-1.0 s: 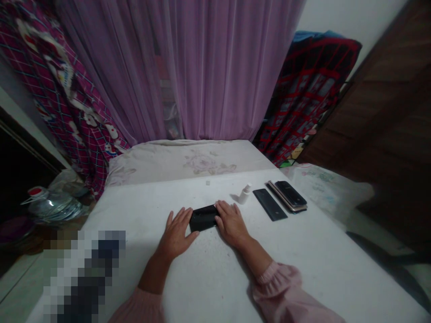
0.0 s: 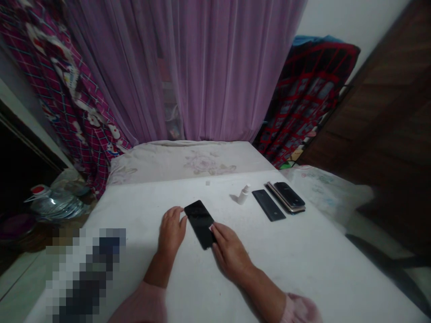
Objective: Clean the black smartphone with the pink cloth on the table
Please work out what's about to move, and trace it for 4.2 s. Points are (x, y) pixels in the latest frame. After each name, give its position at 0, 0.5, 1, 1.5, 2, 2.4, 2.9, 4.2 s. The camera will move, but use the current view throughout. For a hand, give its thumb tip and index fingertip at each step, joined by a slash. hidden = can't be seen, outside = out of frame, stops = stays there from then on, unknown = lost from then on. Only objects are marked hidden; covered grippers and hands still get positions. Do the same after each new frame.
black smartphone: (201, 223) (204, 220) (212, 219) (211, 220) stops
small pink cloth: (211, 228) (225, 213) (208, 218) (221, 211) (222, 207) (209, 210) (208, 214) (211, 206)
left hand: (184, 215)/(185, 209) (215, 236)/(196, 213) (205, 238)/(198, 216) (204, 235)/(198, 215) stops
right hand: (215, 242)/(211, 225) (229, 222)/(223, 210) (210, 236)/(204, 222) (221, 225)/(219, 211) (223, 218)/(219, 206) (211, 221)/(206, 209) (211, 227)/(206, 214) (213, 217)/(209, 205)

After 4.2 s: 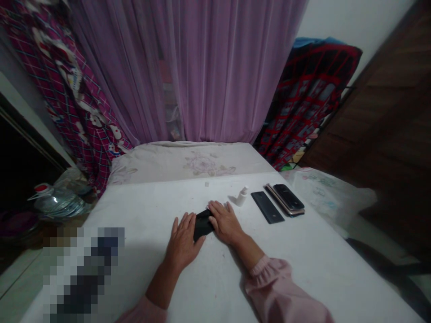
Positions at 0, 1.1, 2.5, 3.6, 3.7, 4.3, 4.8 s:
small pink cloth: (209, 206) (210, 207) hidden (212, 218) (212, 217) (215, 213) (204, 217)
left hand: (200, 234)/(197, 215) (200, 235)/(197, 215) (195, 233)/(191, 210) (193, 231)/(190, 209) (193, 232)/(190, 209) (192, 232)/(190, 209) (191, 228)/(187, 207)
right hand: (211, 217)/(207, 206) (211, 218)/(208, 207) (216, 221)/(216, 208) (210, 236)/(209, 218) (215, 225)/(214, 210) (213, 228)/(213, 213) (210, 224)/(211, 209)

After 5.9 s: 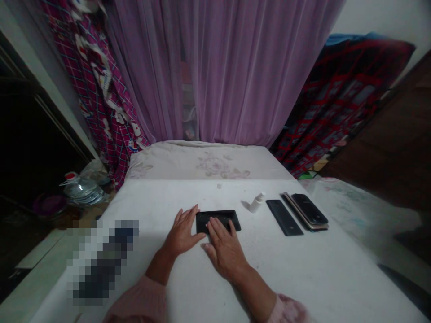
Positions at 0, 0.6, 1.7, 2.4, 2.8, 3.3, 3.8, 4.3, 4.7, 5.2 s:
small pink cloth: (209, 223) (214, 220) (222, 223) (221, 223) (220, 224) (212, 222) hidden hidden hidden hidden
right hand: (206, 243)/(206, 224) (213, 238)/(212, 220) (220, 241)/(220, 222) (227, 226)/(230, 211) (218, 243)/(217, 223) (208, 242)/(209, 222) (208, 237)/(211, 218) (207, 225)/(212, 210) (222, 219)/(226, 207) (226, 223)/(229, 209)

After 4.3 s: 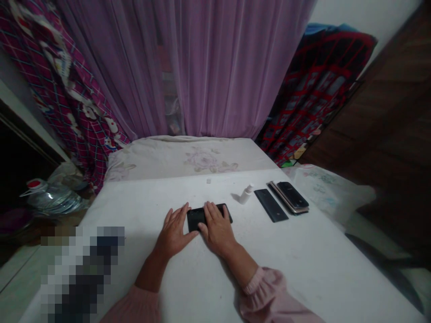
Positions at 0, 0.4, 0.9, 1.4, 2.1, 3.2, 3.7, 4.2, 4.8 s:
right hand: (199, 223)/(202, 207) (214, 215)/(216, 202) (217, 218)/(219, 204) (216, 220)/(219, 206) (215, 212)/(216, 202) (207, 242)/(208, 221) (207, 213)/(206, 204) (194, 218)/(194, 208) (193, 218)/(192, 208)

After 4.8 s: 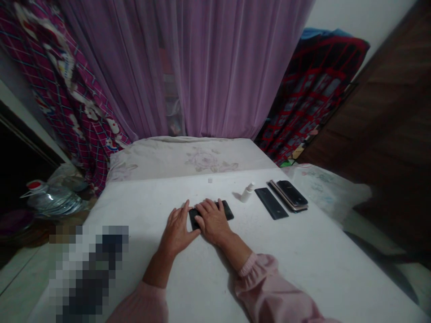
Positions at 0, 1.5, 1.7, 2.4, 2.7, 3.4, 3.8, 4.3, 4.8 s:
small pink cloth: hidden (224, 211) hidden hidden hidden (224, 210) (217, 204) (205, 199) (214, 209)
left hand: (196, 228)/(190, 200) (197, 227)/(190, 200) (197, 227)/(190, 200) (197, 228)/(189, 200) (196, 228)/(189, 200) (197, 224)/(184, 199) (202, 229)/(187, 205) (199, 221)/(198, 192) (200, 223)/(198, 187)
right hand: (196, 217)/(195, 207) (221, 219)/(223, 207) (217, 205)/(217, 199) (219, 205)/(218, 201) (199, 211)/(199, 202) (222, 218)/(222, 208) (217, 211)/(214, 202) (207, 198)/(201, 201) (218, 208)/(211, 208)

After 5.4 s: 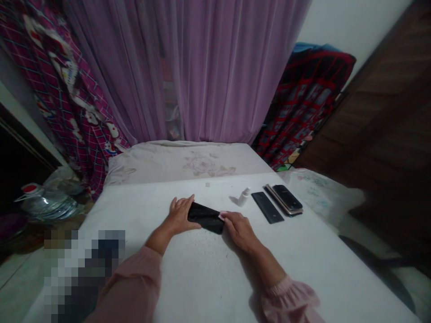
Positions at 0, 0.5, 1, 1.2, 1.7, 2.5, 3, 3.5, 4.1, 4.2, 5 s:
small pink cloth: (222, 216) (221, 214) (222, 219) (217, 208) (219, 213) (216, 206) (217, 208) (219, 214) (218, 211) (216, 206) (220, 220)
left hand: (200, 226)/(196, 197) (210, 232)/(205, 211) (208, 229)/(202, 210) (207, 227)/(202, 208) (206, 225)/(200, 206) (206, 226)/(201, 208) stops
right hand: (227, 219)/(219, 216) (226, 216)/(220, 212) (225, 225)/(220, 216) (221, 213)/(216, 206) (223, 221)/(218, 210) (218, 210)/(213, 202) (219, 212)/(214, 204) (221, 220)/(215, 210) (221, 217)/(216, 207) (218, 211)/(213, 203) (223, 230)/(218, 216)

